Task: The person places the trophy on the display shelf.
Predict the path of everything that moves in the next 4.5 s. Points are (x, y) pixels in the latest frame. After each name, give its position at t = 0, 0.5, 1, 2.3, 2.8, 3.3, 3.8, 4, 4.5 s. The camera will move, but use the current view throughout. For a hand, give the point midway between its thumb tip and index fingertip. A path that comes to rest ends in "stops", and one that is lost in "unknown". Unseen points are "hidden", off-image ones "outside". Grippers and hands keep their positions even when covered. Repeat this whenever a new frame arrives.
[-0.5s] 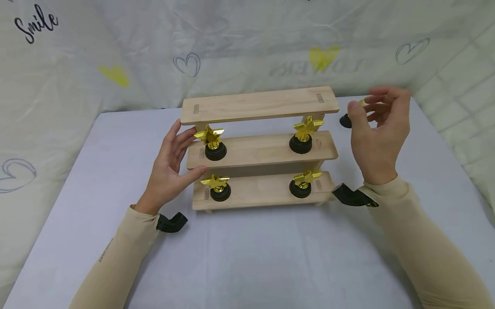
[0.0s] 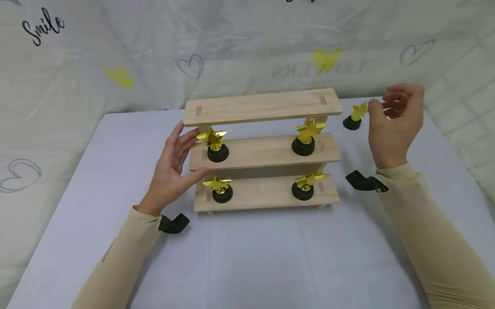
gold star trophy with black base: (356, 117) (356, 117) (356, 117) (356, 116) (355, 116) (351, 114) (350, 111) (349, 110) (353, 98)
right hand: (390, 92) (384, 91) (375, 97) (367, 106) (368, 107) (365, 102) (364, 101) (363, 99) (368, 86)

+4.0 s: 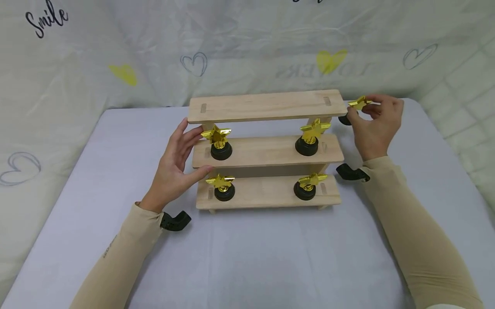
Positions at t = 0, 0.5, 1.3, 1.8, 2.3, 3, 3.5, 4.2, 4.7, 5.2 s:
gold star trophy with black base: (353, 111) (359, 98) (362, 74) (337, 67) (299, 73) (269, 86) (261, 89) stops
right hand: (366, 101) (372, 87) (375, 58) (350, 51) (308, 58) (277, 74) (267, 75) (265, 78) (266, 79) (269, 72)

